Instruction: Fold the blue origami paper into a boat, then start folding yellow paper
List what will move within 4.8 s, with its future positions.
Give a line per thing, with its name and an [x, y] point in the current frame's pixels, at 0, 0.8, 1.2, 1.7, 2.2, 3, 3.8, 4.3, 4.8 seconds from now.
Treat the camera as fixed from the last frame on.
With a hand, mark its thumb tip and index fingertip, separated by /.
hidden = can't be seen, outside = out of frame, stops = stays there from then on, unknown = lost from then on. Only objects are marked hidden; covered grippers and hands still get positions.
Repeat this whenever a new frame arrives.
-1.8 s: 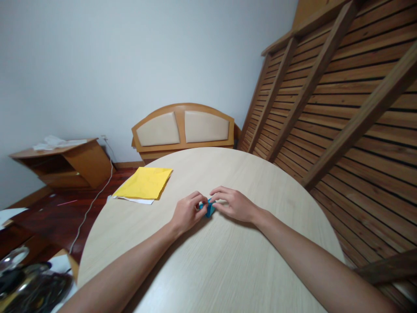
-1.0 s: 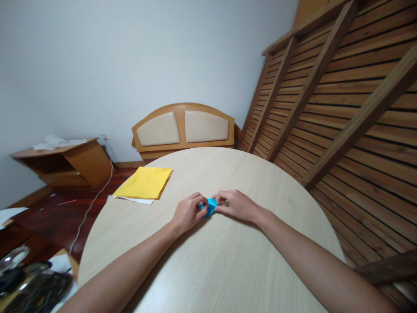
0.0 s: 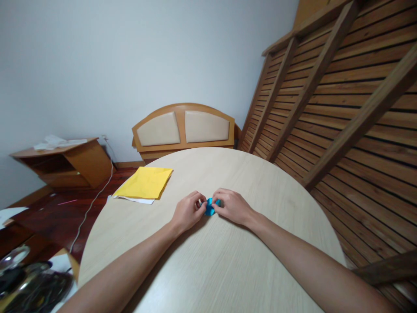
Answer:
left hand: [205, 203]/[206, 205] [204, 204]/[210, 200] [200, 208]/[208, 196] [200, 210]/[210, 199] [204, 210]/[209, 205] [204, 212]/[208, 212] [210, 213]/[215, 213] [211, 215]/[216, 215] [211, 216]/[218, 216]
right hand: [214, 206]/[213, 207] [215, 207]/[213, 210] [214, 208]/[214, 212] [215, 209]/[214, 211] [216, 210]/[214, 213] [215, 213]/[214, 211] [219, 215]/[215, 216] [221, 214]/[218, 215] [223, 214]/[218, 212]

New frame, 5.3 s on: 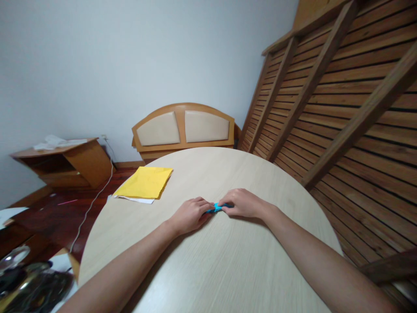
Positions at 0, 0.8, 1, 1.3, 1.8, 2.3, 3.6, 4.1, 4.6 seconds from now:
blue origami paper boat: [217, 208] [213, 206] [213, 206] [212, 206] [212, 203] [213, 203] [211, 194] [234, 166] [251, 160]
left hand: [211, 214]/[218, 211] [209, 208]/[210, 207] [211, 208]/[211, 208] [210, 205]/[210, 207] [208, 202]/[209, 205] [206, 206]/[208, 204] [200, 202]/[202, 189] [203, 203]/[201, 191] [202, 204]/[201, 195]
right hand: [225, 209]/[219, 210] [214, 207]/[214, 208] [215, 208]/[214, 209] [215, 206]/[213, 206] [217, 206]/[216, 203] [219, 204]/[217, 201] [228, 194]/[224, 195] [247, 174]/[244, 172] [255, 177]/[256, 169]

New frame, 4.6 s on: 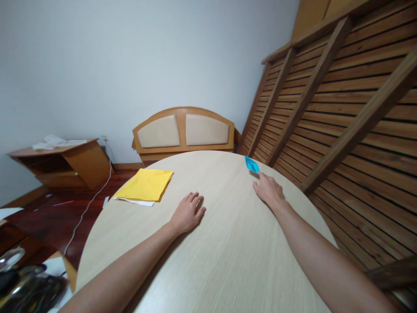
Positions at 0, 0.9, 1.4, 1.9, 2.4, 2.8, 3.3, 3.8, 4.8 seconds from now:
yellow paper sheet: [145, 185] [145, 185] [145, 185] [145, 185] [146, 184] [178, 187] [218, 204] [217, 218] [219, 220]
left hand: [204, 207]/[203, 198] [201, 208]/[201, 199] [199, 206]/[199, 199] [165, 191]/[162, 186] [159, 189]/[158, 192] [190, 200]/[191, 201] [223, 240]/[224, 236] [208, 214]/[207, 196] [211, 219]/[209, 200]
right hand: [256, 181]/[257, 174] [257, 179]/[260, 171] [218, 199]/[218, 189] [218, 205]/[215, 195] [218, 205]/[215, 195] [219, 203]/[218, 193] [239, 179]/[233, 178] [210, 215]/[208, 199] [217, 208]/[219, 192]

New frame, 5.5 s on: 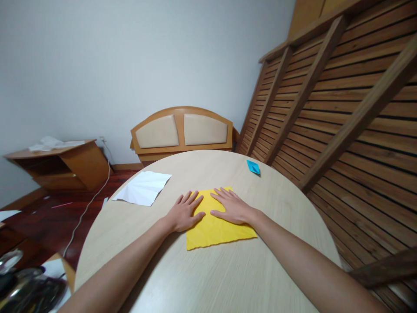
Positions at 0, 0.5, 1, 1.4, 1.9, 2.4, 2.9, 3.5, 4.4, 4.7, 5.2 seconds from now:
yellow paper sheet: [215, 217] [216, 211] [213, 210] [213, 209] [214, 211] [210, 208] [211, 208] [208, 205] [209, 197] [208, 195] [206, 195]
left hand: [205, 213]/[203, 196] [207, 209]/[207, 194] [208, 210]/[205, 196] [205, 209]/[201, 195] [207, 211]/[204, 196] [203, 209]/[200, 194] [202, 205]/[201, 191] [204, 209]/[202, 196] [207, 221]/[207, 201] [204, 216]/[204, 200] [204, 219]/[203, 200]
right hand: [210, 213]/[211, 194] [212, 205]/[214, 190] [206, 209]/[205, 195] [215, 200]/[218, 188] [211, 203]/[212, 190] [206, 213]/[205, 195] unknown

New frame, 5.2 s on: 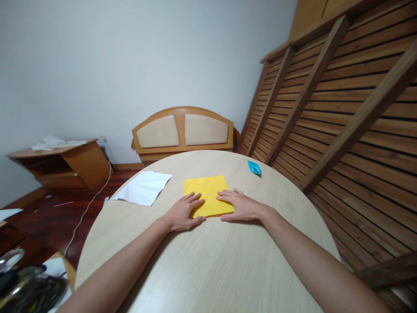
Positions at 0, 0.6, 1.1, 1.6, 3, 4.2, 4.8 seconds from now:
yellow paper sheet: [207, 196] [208, 194] [208, 191] [208, 190] [209, 190] [212, 200] [212, 207]
left hand: [205, 220]/[204, 201] [199, 211]/[201, 204] [191, 198]/[191, 200] [190, 192]/[188, 193] [189, 195]/[191, 193] [207, 218]/[212, 202] [212, 231]/[219, 213]
right hand: [221, 221]/[215, 198] [227, 213]/[222, 198] [228, 201]/[223, 198] [229, 192]/[229, 197] [231, 187]/[232, 192] [209, 207]/[205, 195] [215, 199]/[213, 189]

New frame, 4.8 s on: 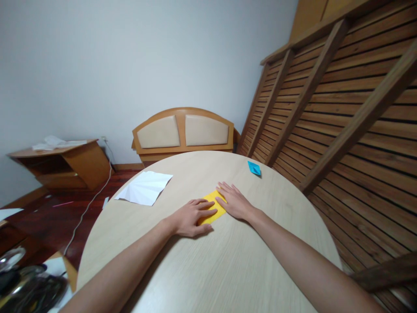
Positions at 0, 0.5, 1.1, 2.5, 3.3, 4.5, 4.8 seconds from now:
yellow paper sheet: [213, 207] [216, 208] [214, 212] [212, 202] [213, 196] [212, 196] [211, 193]
left hand: [213, 230]/[220, 212] [211, 232]/[219, 215] [210, 217]/[214, 211] [206, 217]/[212, 207] [205, 207]/[208, 210] [201, 203]/[202, 193] [200, 200]/[199, 201]
right hand: [215, 198]/[214, 189] [221, 198]/[220, 188] [211, 210]/[207, 197] [215, 217]/[212, 198] [218, 209]/[213, 202] [218, 202]/[215, 202] [219, 196]/[217, 196]

